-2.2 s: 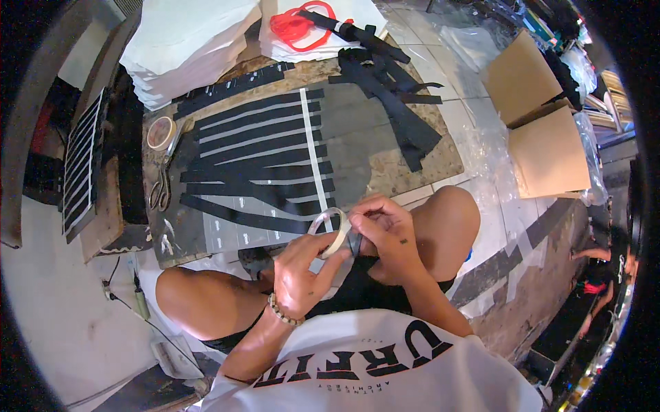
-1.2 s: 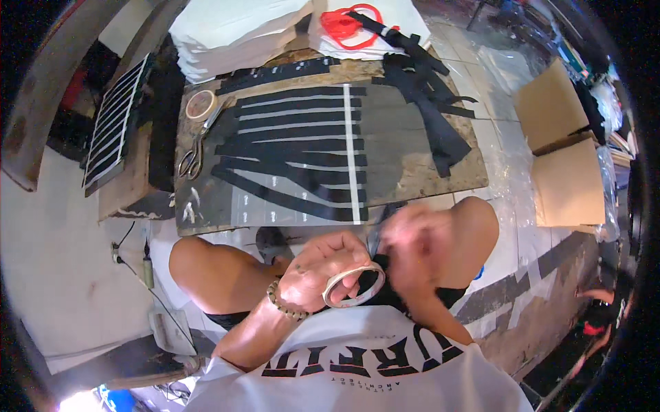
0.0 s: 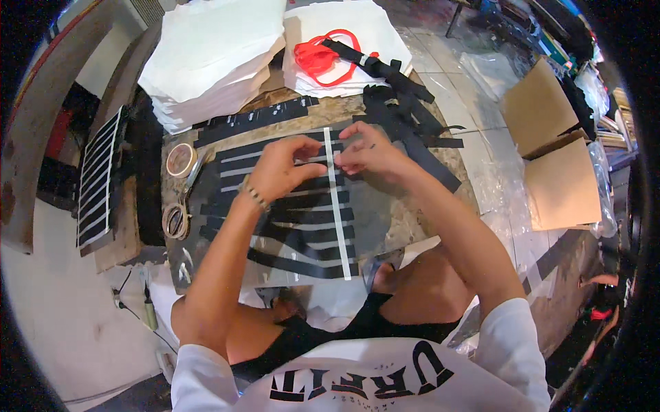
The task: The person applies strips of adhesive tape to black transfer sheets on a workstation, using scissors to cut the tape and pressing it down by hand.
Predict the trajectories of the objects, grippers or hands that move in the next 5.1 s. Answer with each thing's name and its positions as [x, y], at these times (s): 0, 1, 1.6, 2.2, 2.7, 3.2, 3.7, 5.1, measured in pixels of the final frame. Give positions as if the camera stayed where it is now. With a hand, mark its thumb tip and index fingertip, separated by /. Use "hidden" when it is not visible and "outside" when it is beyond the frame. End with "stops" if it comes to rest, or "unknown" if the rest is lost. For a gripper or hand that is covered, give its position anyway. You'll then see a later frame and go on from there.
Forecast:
small piece of masking tape: [336, 158] [339, 150] [335, 149] [332, 136] [331, 139] [330, 136] [330, 134] hidden
left hand: [322, 171]/[317, 148] [334, 149]/[333, 147] [332, 144]/[328, 144] [331, 131]/[323, 131] [330, 133]/[322, 133] [331, 133]/[321, 132] [329, 131]/[322, 128] [270, 138]/[262, 132]
right hand: [337, 159]/[342, 140] [338, 148]/[340, 135] [337, 153]/[339, 136] [350, 147]/[343, 140] stops

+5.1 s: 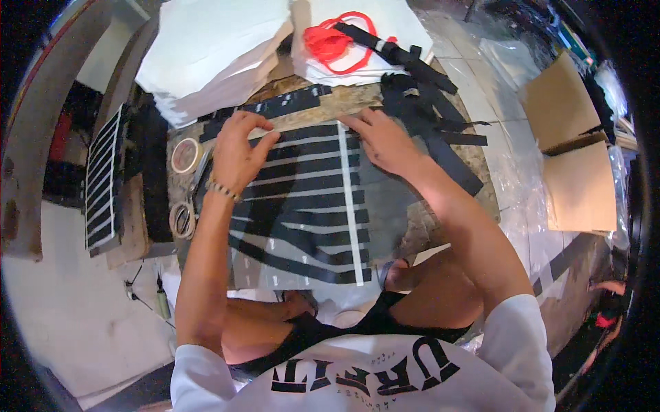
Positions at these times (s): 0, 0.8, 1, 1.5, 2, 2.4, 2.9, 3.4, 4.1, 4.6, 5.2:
thin roll of masking tape: [183, 219] [183, 219] [183, 219] [183, 219] [183, 219] [183, 219] [183, 219] [183, 219] [183, 219] [191, 205] [179, 194]
transfer sheet with taped black strips: [297, 206] [292, 213] [293, 206] [299, 220] [296, 217] [299, 220] [300, 220] [297, 225] [302, 233] stops
left hand: [276, 132]/[268, 125] [247, 254]/[237, 249] [246, 261]/[233, 258] [241, 254]/[231, 255] [237, 245]/[230, 240] [238, 249]/[230, 245] [234, 247]/[226, 244] [232, 236]/[225, 234] [215, 220]/[208, 217] [189, 206]/[183, 203] [182, 203]/[187, 201]
right hand: [366, 142]/[346, 126] [356, 176]/[355, 140] [360, 171]/[358, 135] [362, 167]/[356, 135] [366, 179]/[358, 149] [367, 180]/[359, 149] [364, 185]/[359, 153] [367, 180]/[360, 149] [368, 186]/[364, 150] [374, 186]/[370, 151] [373, 189]/[371, 155]

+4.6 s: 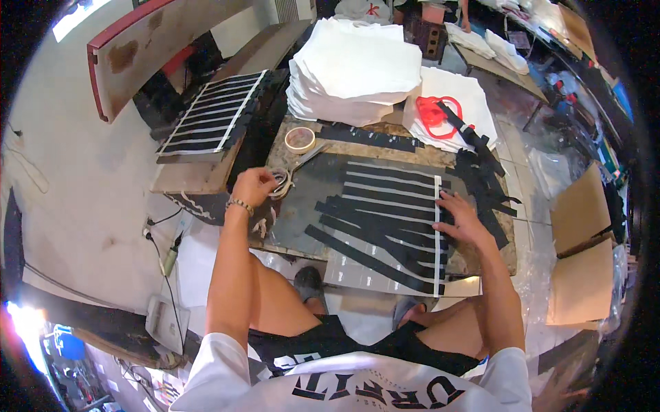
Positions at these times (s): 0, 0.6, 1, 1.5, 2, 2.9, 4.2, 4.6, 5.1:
thin roll of masking tape: [277, 182] [296, 161] [312, 167] [381, 208] [377, 204] [369, 206] [371, 198] [368, 209] [375, 215]
left hand: [272, 184]/[265, 179] [288, 171]/[290, 173] [306, 181]/[305, 181] [377, 225]/[370, 219] [380, 225]/[372, 217] [377, 225]/[368, 219] [377, 219]/[370, 211] [382, 220]/[370, 217] [385, 220]/[376, 214]
right hand: [432, 227]/[435, 200] [431, 229]/[435, 204] [432, 227]/[436, 201] [397, 236]/[399, 206] [390, 227]/[392, 206] [396, 218]/[396, 211] [398, 207]/[401, 203] [398, 210]/[401, 206] [418, 199]/[422, 196]

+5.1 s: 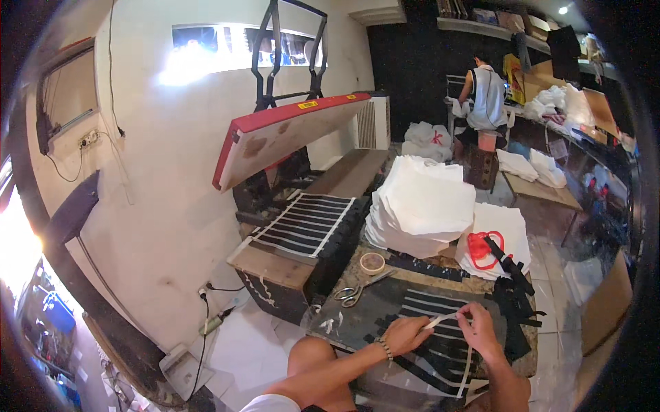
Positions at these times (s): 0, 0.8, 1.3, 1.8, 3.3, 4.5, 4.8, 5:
thin roll of masking tape: [425, 325] [423, 322] [403, 321] [398, 326] [371, 310] [419, 341] [411, 338] [408, 338]
left hand: [431, 331]/[425, 327] [426, 330]/[419, 328] [404, 324]/[404, 317] [401, 329]/[402, 325] [373, 307]/[365, 307] [419, 337]/[411, 336] [415, 340]/[408, 340] [413, 339]/[405, 339]
right hand: [460, 315]/[463, 313] [475, 309]/[477, 307] [450, 321]/[451, 320] [444, 331]/[445, 327] [462, 356]/[472, 331] [417, 349]/[422, 327] [429, 348]/[429, 340] [438, 342]/[435, 339]

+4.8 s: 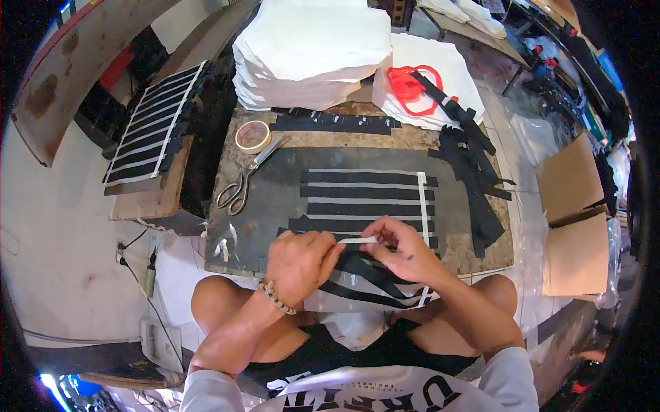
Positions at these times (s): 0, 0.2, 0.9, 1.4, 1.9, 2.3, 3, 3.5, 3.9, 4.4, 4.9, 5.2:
thin roll of masking tape: [336, 242] [332, 241] [331, 251] [344, 242] [319, 232] [316, 227] [312, 224] [319, 228] [317, 230] [319, 234] [313, 236] [292, 186]
left hand: [342, 247]/[330, 249] [338, 244]/[326, 246] [343, 251]/[337, 244] [358, 270]/[351, 257] [338, 258]/[333, 232] [336, 252]/[327, 223] [333, 251]/[324, 222] [329, 247]/[323, 225] [325, 247]/[324, 232] [327, 257]/[331, 242] [321, 255]/[324, 239] [295, 207]/[292, 183]
right hand: [367, 250]/[364, 236] [378, 237]/[373, 232] [388, 198]/[383, 195] [359, 154]/[362, 151] [319, 165]/[321, 163] [317, 165]/[318, 164] stops

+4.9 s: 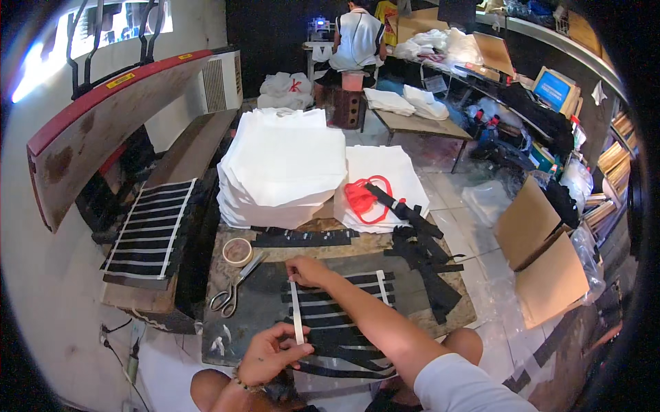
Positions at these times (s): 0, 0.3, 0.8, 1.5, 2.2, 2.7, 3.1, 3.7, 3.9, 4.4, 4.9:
thin roll of masking tape: [299, 330] [281, 294] [265, 230] [263, 235] stops
left hand: [307, 343]/[308, 332] [285, 309]/[280, 292] [257, 218]/[254, 214] [255, 228]/[251, 225] [272, 269]/[271, 263] [269, 246]/[265, 246] [266, 245]/[264, 244] [283, 293]/[276, 285] stops
right hand: [291, 279]/[293, 274] [292, 277]/[291, 273] [305, 283]/[302, 278] [316, 305]/[309, 291] [354, 304]/[346, 288] [341, 323]/[332, 301] [339, 322]/[331, 300] [391, 275]/[391, 271] [381, 280]/[381, 277] stops

